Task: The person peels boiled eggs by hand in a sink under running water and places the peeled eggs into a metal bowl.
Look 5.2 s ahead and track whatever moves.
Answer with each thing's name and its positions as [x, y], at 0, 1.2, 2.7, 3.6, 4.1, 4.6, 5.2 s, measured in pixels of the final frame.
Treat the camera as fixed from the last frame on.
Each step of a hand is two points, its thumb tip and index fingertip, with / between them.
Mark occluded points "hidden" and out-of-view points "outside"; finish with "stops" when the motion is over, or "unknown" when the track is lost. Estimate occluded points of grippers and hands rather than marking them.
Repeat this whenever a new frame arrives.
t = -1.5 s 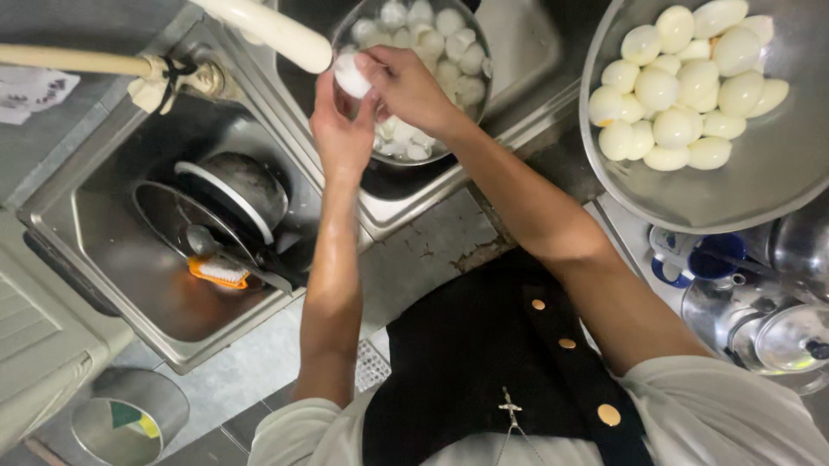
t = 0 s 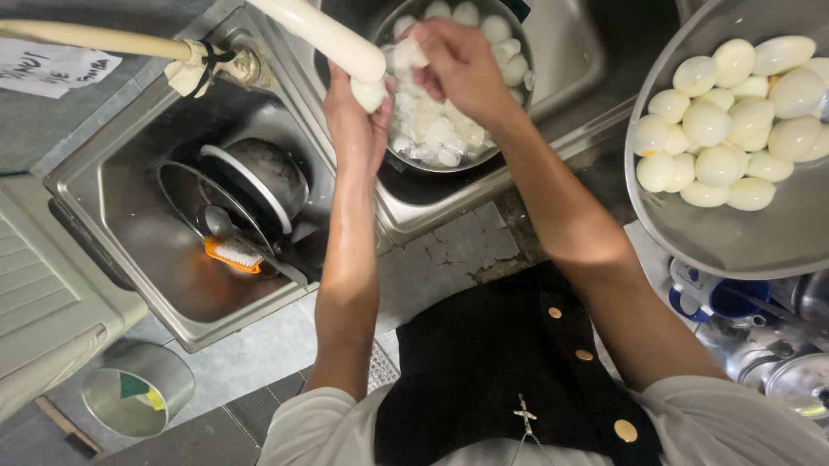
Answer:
boiled egg: [368, 93] [398, 77] hidden hidden hidden hidden hidden
boiled egg: hidden hidden [464, 138] [397, 77] [376, 97] [393, 84] [386, 86]
left hand: [336, 64]/[367, 58] [379, 62]/[394, 50] [449, 116]/[452, 122] [402, 102]/[390, 70] [391, 115]/[362, 74] [368, 83]/[376, 61] [356, 75]/[369, 59]
right hand: [415, 42]/[402, 50] [432, 93]/[445, 39] [463, 143]/[459, 100] [387, 92]/[388, 57] [389, 80]/[382, 81] [392, 93]/[398, 51] [394, 100]/[388, 66]

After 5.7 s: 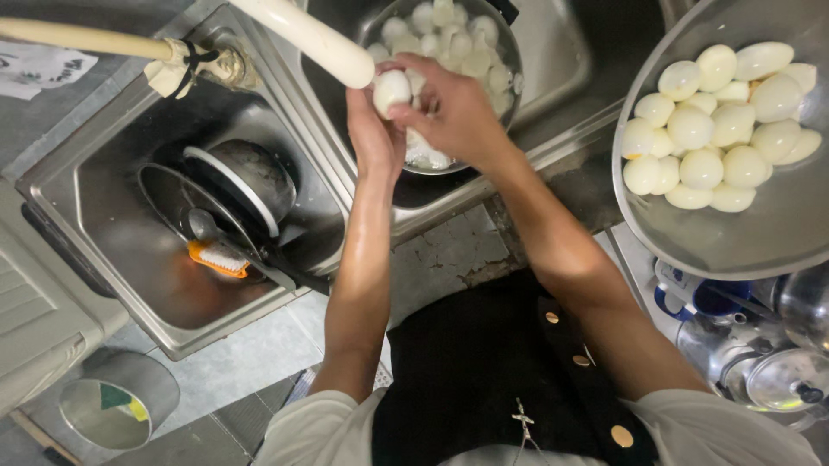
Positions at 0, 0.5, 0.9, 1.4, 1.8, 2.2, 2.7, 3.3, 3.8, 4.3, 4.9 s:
boiled egg: [392, 92] [368, 94] [386, 83] [365, 50] [350, 123] [489, 134] [716, 152] [707, 150] stops
boiled egg: hidden hidden hidden hidden hidden hidden hidden [397, 67] [411, 143] [383, 90] [377, 94]
left hand: [355, 76]/[384, 66] [340, 71]/[376, 69] [350, 72]/[380, 63] [365, 38]/[364, 29] [354, 108]/[349, 97] [386, 93]/[406, 85] [497, 56]/[476, 36] [389, 68]/[394, 49] [367, 105]/[377, 90] [400, 112]/[374, 73] [399, 107]/[367, 67]
right hand: [399, 108]/[402, 58] [426, 104]/[430, 51] [401, 103]/[405, 61] [429, 104]/[427, 81] [376, 77]/[367, 43] [429, 91]/[429, 69] [696, 138]/[714, 137] [504, 149]/[502, 130] [410, 159]/[405, 122] [398, 79]/[384, 82] [388, 86]/[381, 74]

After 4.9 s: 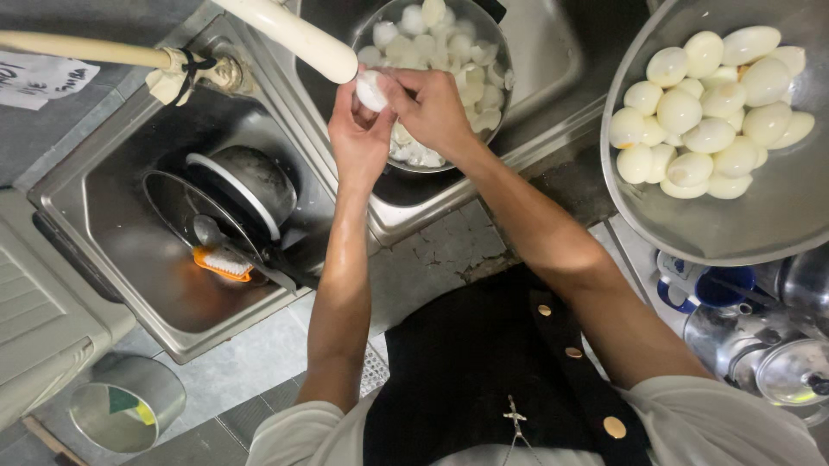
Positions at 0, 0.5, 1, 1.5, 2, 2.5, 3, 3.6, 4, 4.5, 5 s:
boiled egg: [372, 91] [374, 91] [375, 87] [384, 90] [386, 97] [372, 93] [373, 93] [379, 107] [386, 91] [336, 66] [341, 100]
left hand: [394, 103]/[361, 65] [394, 109]/[365, 67] [357, 75]/[368, 65] [359, 69]/[376, 65] [348, 64]/[380, 65] [343, 73]/[368, 63] [333, 81]/[365, 69] [358, 72]/[374, 88] [363, 74]/[383, 65] [354, 51]/[339, 27] [345, 87]/[344, 77]
right hand: [382, 82]/[375, 71] [392, 76]/[385, 74] [390, 86]/[398, 74] [388, 81]/[381, 65] [393, 93]/[394, 65] [382, 100]/[394, 53] [377, 112]/[375, 68] [409, 112]/[411, 68] [405, 97]/[410, 64] [387, 82]/[384, 84] [369, 71]/[368, 81]

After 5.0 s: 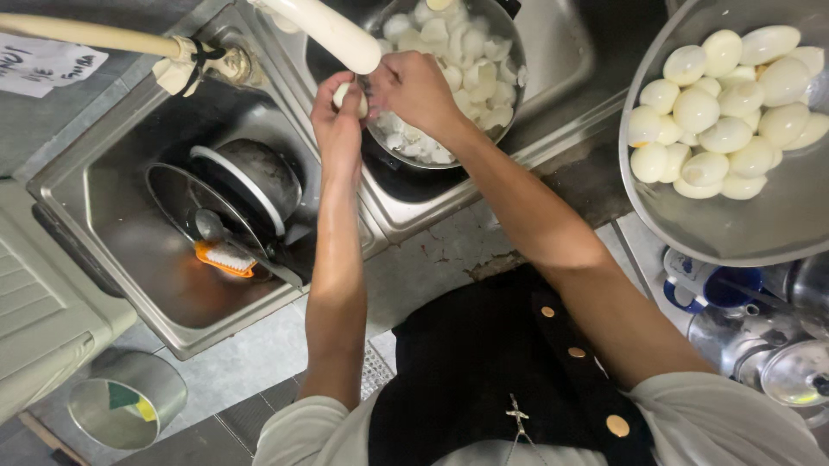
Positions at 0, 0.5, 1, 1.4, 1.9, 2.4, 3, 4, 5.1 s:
boiled egg: [348, 98] [348, 93] [449, 74] [706, 111] [701, 142] stops
boiled egg: hidden hidden hidden hidden hidden [436, 152] [405, 78] [393, 107] [408, 86]
left hand: [353, 86]/[352, 76] [353, 75]/[353, 67] [387, 91]/[382, 78] [406, 83]/[397, 76] [409, 72]/[405, 55] [391, 123]/[393, 107] [411, 108]/[394, 54] [344, 78]/[356, 47] [388, 79]/[401, 71]
right hand: [377, 70]/[376, 80] [390, 84]/[388, 76] [428, 74]/[438, 58] [667, 121]/[704, 86] [549, 157]/[562, 128] [441, 167]/[435, 128] [401, 94]/[404, 61] [394, 108]/[377, 82] [425, 69]/[403, 65]

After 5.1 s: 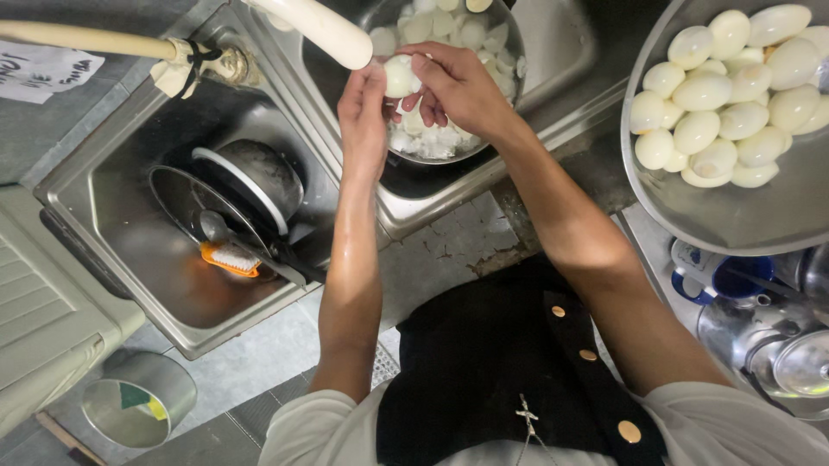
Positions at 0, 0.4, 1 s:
boiled egg: [400, 76] [403, 78] [333, 64]
left hand: [380, 70]/[393, 61] [412, 89]/[402, 57] [324, 68]/[317, 45]
right hand: [416, 58]/[394, 55] [411, 68]/[403, 53] [392, 86]/[393, 57]

